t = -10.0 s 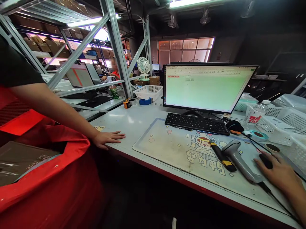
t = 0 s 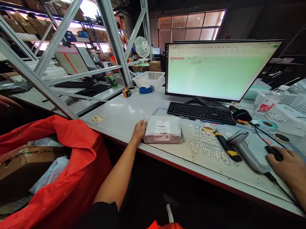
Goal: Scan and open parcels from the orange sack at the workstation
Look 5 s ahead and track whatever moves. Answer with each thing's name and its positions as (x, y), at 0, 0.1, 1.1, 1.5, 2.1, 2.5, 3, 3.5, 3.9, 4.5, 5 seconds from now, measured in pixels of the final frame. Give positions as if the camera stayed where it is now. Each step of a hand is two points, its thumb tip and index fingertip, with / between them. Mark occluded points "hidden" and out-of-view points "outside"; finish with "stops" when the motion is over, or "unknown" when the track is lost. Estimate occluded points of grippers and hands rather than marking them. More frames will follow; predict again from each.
white plastic mailer parcel: (164, 130) (163, 129) (161, 128) (169, 136) (165, 130) (157, 126) (159, 131) (161, 134) (160, 134) (158, 136) (158, 137)
gray barcode scanner: (245, 149) (245, 149) (245, 149) (245, 149) (248, 145) (260, 158) (237, 162) (243, 168) (238, 163) (245, 138) hidden
black computer mouse: (274, 153) (275, 152) (277, 153) (289, 163) stops
left hand: (146, 122)/(144, 126) (147, 122)/(144, 127) (150, 114)/(147, 119) (171, 161)/(173, 164) (159, 137)/(161, 141) (149, 110)/(143, 112) (141, 114)/(134, 116) (143, 117)/(137, 117) (145, 118)/(141, 114) (142, 124)/(141, 126) (140, 124)/(141, 127)
right hand: (269, 149)/(273, 146) (268, 149)/(273, 146) (269, 151)/(271, 147) (255, 150)/(258, 144) (250, 148)/(256, 144) (261, 172)/(262, 163) (236, 168)/(231, 155) (240, 171)/(231, 159) (233, 161)/(225, 148) (241, 136)/(248, 134) (215, 120)/(215, 118)

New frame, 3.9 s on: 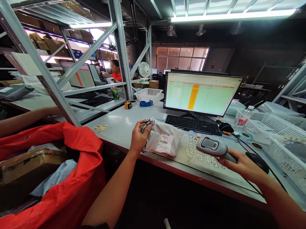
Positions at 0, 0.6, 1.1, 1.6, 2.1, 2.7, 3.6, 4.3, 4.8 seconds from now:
white plastic mailer parcel: (163, 139) (158, 144) (157, 144) (157, 144) (157, 143) (164, 144) (171, 150) (172, 149) (175, 150)
gray barcode scanner: (214, 148) (225, 141) hidden hidden hidden (222, 161) stops
black and yellow utility knife: (216, 153) (216, 153) (216, 153) (216, 153) (216, 153) (216, 144) (207, 149) (194, 146) (208, 152)
left hand: (152, 125)/(147, 122) (145, 132)/(143, 135) (143, 132)/(142, 135) (143, 132)/(142, 135) (145, 130)/(142, 134) (162, 165)/(164, 166) (147, 155)/(147, 155) (149, 155)/(149, 155) (171, 148)/(172, 146)
right hand: (218, 159)/(213, 151) (225, 143)/(231, 142) (205, 131)/(205, 129) (203, 130)/(203, 128) (204, 136)/(204, 132) (219, 146)/(214, 142) (210, 143)/(212, 146) (198, 143)/(200, 145) (210, 155)/(210, 148)

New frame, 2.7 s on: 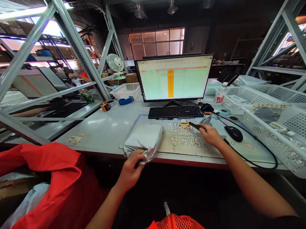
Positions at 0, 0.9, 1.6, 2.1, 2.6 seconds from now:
white plastic mailer parcel: (144, 141) (154, 144) (155, 142) (158, 143) (158, 149)
black and yellow utility knife: (197, 127) (186, 134) (173, 134) (191, 136) (191, 139)
left hand: (145, 161)/(147, 162) (130, 156)/(130, 155) (133, 155)/(132, 155) (154, 142)/(154, 139) (154, 144)/(152, 148)
right hand: (200, 128)/(196, 125) (189, 128)/(193, 130) (177, 131)/(181, 132) (193, 138)/(194, 132) (147, 139)/(143, 131)

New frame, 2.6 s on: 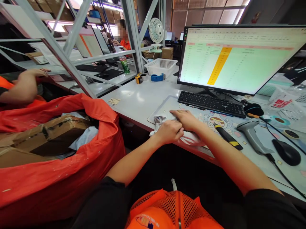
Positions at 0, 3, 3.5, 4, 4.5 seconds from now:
gray barcode scanner: (252, 135) hidden (252, 114) (238, 114) (248, 122)
pink and pale blue product box: hidden (184, 116) (193, 131) (190, 128) (176, 111)
left hand: (182, 128)/(179, 131) (174, 127)/(170, 115) (179, 136)/(186, 134) (175, 132)/(179, 124) (170, 116)/(163, 112)

